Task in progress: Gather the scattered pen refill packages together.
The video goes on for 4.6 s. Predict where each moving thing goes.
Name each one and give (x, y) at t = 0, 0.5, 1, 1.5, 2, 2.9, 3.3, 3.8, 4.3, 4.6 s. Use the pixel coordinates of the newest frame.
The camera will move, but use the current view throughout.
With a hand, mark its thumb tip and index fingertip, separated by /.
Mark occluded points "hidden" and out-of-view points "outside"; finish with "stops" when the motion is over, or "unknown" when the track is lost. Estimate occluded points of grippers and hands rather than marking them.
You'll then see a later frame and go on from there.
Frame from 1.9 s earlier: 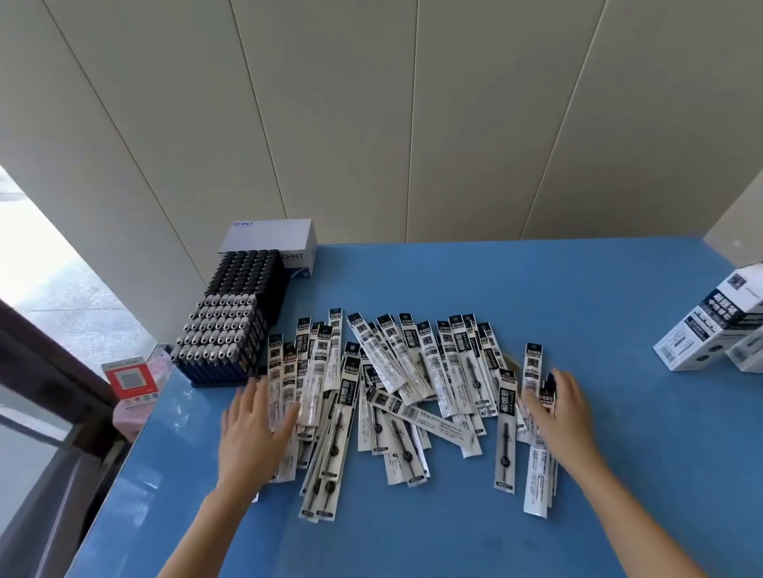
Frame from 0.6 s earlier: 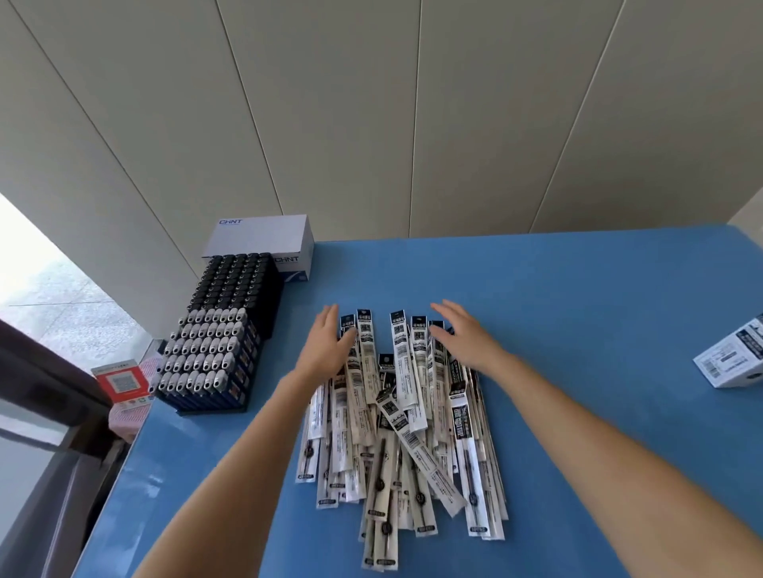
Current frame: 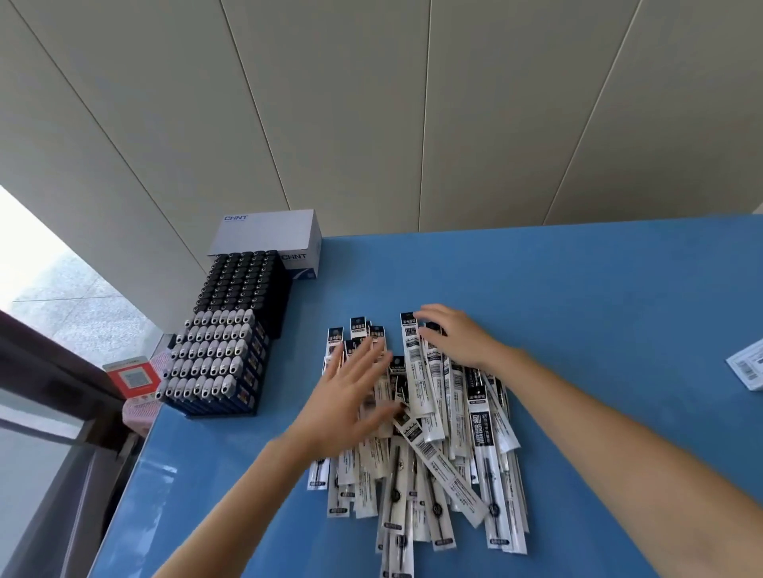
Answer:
small bunch of pen refill packages: hidden hidden hidden hidden (462, 447) (477, 458) (499, 458) (545, 461) (497, 417) (503, 431)
small bunch of pen refill packages: hidden hidden hidden hidden hidden (414, 488) (414, 481) (399, 474) (401, 464) (379, 472)
left hand: (401, 401)/(397, 346) (431, 530)/(454, 463) (349, 383)/(310, 346) (399, 406)/(363, 369) (350, 423)/(331, 397) (415, 473)/(390, 496) (427, 476)/(395, 491) (395, 477)/(384, 486) (414, 461)/(386, 471) (387, 467)/(388, 483)
right hand: (418, 326)/(413, 311) (408, 342)/(403, 320) (493, 360)/(502, 334) (426, 386)/(444, 350) (475, 422)/(488, 406) (464, 438)/(492, 443) (492, 435)/(508, 444) (536, 423)/(555, 463) (469, 404)/(501, 401) (491, 407)/(504, 426)

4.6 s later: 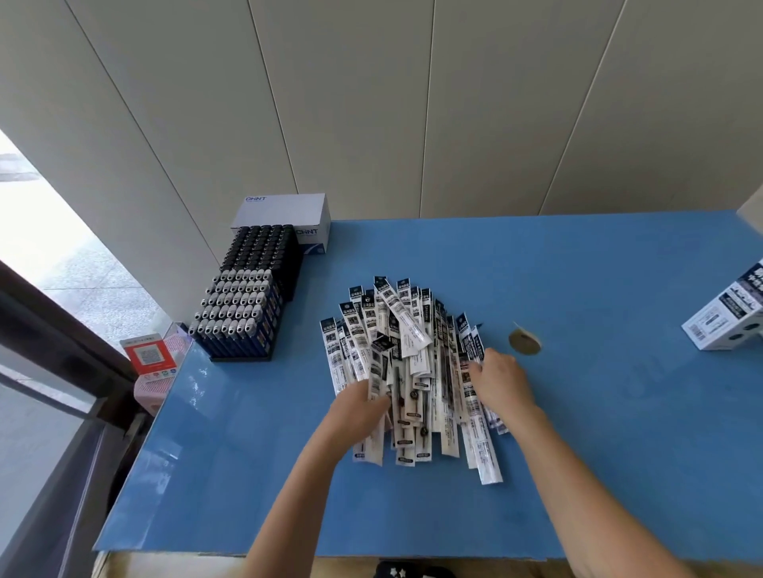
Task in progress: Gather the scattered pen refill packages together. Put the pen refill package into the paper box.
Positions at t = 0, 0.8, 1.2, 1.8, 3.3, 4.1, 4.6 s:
small bunch of pen refill packages: (484, 375) (494, 359) (520, 361) outside outside outside hidden
small bunch of pen refill packages: (376, 399) (390, 317) (392, 297) (629, 378) outside outside outside
white and black paper box: (727, 312) (727, 312) (727, 312) (727, 312) (727, 312) (746, 304) (742, 305)
left hand: (383, 396)/(383, 408) (401, 313)/(393, 317) (400, 309)/(411, 322) (648, 378)/(651, 400) outside outside outside
right hand: (473, 354)/(484, 369) (487, 345)/(485, 359) (509, 342)/(495, 346) outside/(743, 394) outside outside outside

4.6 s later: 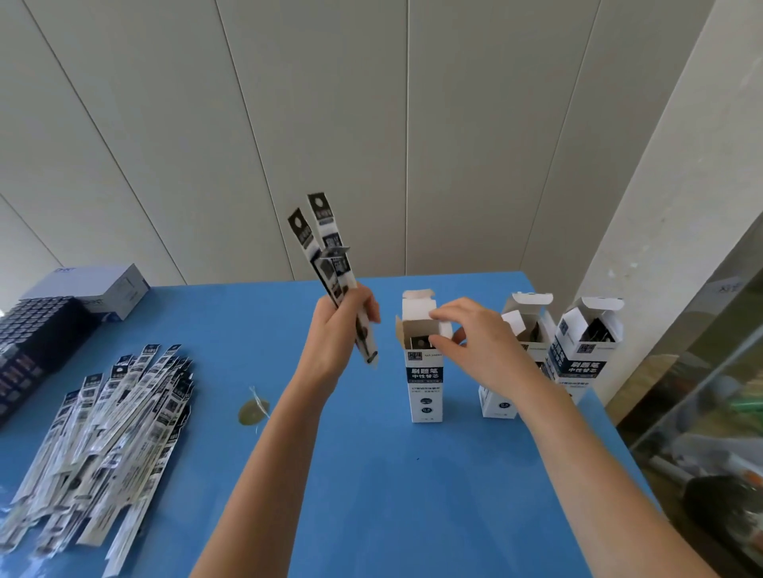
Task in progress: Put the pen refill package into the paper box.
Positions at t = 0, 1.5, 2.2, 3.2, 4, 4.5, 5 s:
small bunch of pen refill packages: (335, 277) (424, 314) (432, 320) hidden hidden hidden hidden
small bunch of pen refill packages: hidden hidden hidden (144, 494) (144, 494) (144, 494) (174, 466)
left hand: (365, 288)/(373, 317) (447, 317)/(440, 302) (446, 333)/(429, 329) (368, 378)/(373, 372) outside outside outside/(12, 484)
right hand: (431, 331)/(426, 309) (432, 350)/(432, 322) (439, 351)/(435, 323) (440, 384)/(454, 334) (205, 574)/(211, 543) (98, 541)/(151, 502) (149, 472)/(180, 445)

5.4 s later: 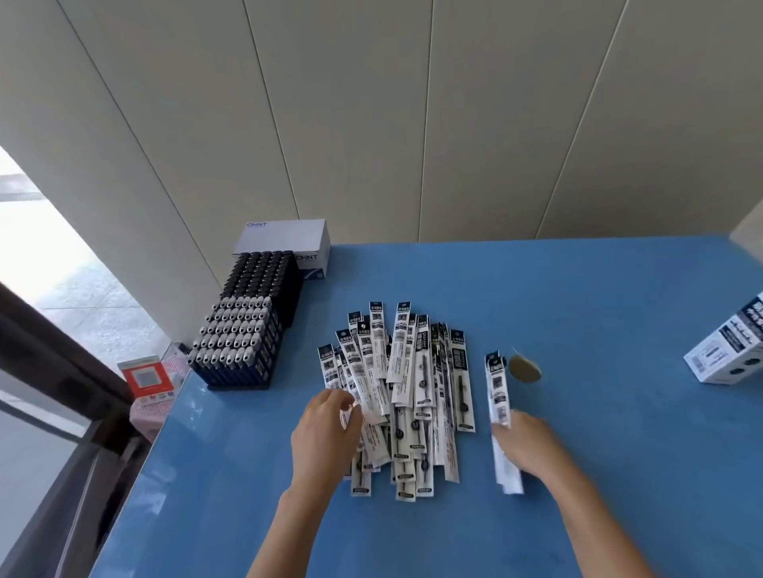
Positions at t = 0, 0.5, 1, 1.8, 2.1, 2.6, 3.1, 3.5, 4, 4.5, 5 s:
small bunch of pen refill packages: (502, 421) (518, 371) (528, 383) (535, 415) (662, 463) outside outside outside outside outside outside
small bunch of pen refill packages: hidden hidden (435, 355) (431, 391) (526, 437) outside outside outside outside stops
left hand: (354, 398)/(354, 398) (440, 361)/(420, 354) (454, 376)/(448, 351) (442, 384)/(456, 407) (544, 419)/(553, 447) outside outside outside outside outside outside
right hand: (497, 422)/(502, 436) (518, 390)/(507, 383) (531, 410)/(517, 407) (527, 409)/(507, 410) (653, 449)/(632, 445) outside outside outside outside outside outside

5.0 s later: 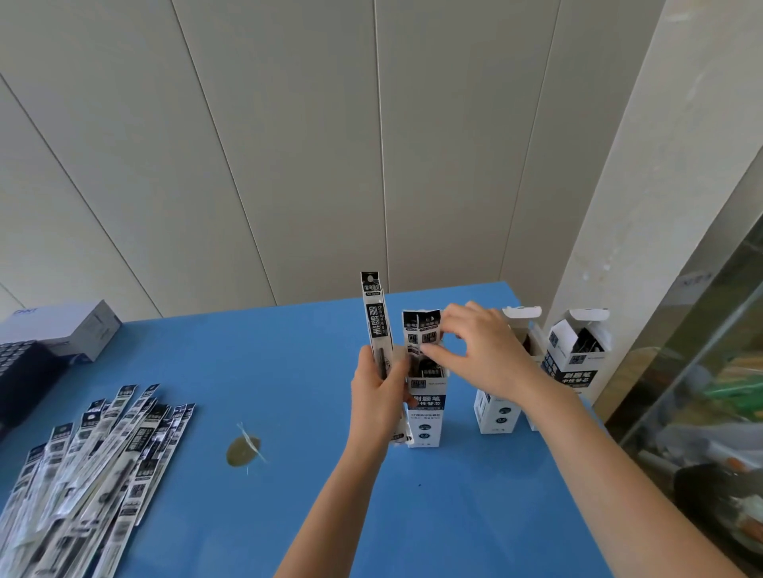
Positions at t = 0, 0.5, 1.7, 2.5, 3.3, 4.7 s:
small bunch of pen refill packages: (423, 337) (419, 357) hidden hidden hidden hidden
small bunch of pen refill packages: (383, 354) (380, 355) (377, 330) (418, 281) (410, 306) (429, 350)
left hand: (406, 355)/(403, 355) (402, 357)/(402, 356) (378, 330)/(397, 341) (428, 302)/(433, 293) (416, 323)/(428, 308) (435, 355)/(415, 361)
right hand: (417, 339)/(426, 340) (419, 346)/(420, 339) (422, 411)/(423, 362) (424, 408)/(422, 364) stops

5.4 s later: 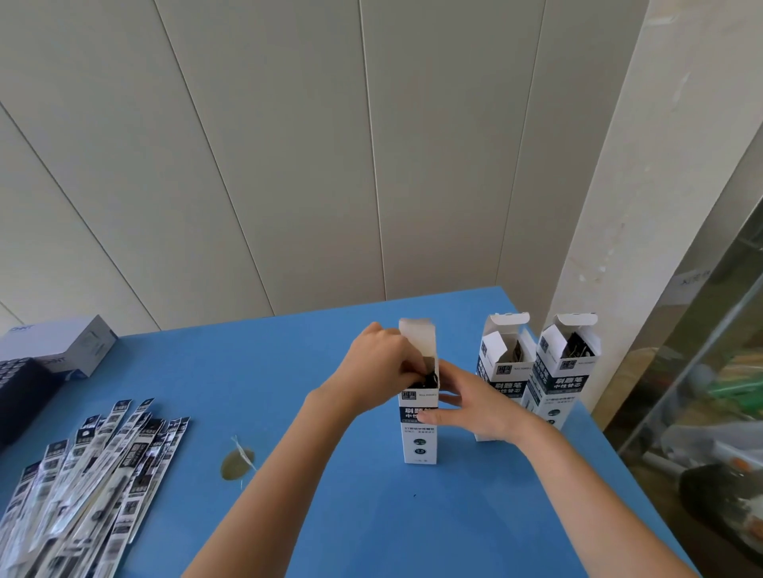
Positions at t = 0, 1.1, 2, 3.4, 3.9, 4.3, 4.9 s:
small bunch of pen refill packages: hidden hidden hidden (138, 483) (157, 475) (133, 502) outside
small bunch of pen refill packages: hidden hidden hidden outside outside outside (120, 568)
left hand: (425, 365)/(432, 372) (344, 464)/(342, 448) outside (12, 522)/(2, 522) outside outside (139, 544)/outside
right hand: (416, 415)/(409, 369) (454, 475)/(451, 441) outside (127, 489)/(138, 496) (144, 483)/(162, 480) (131, 510)/(126, 502) outside

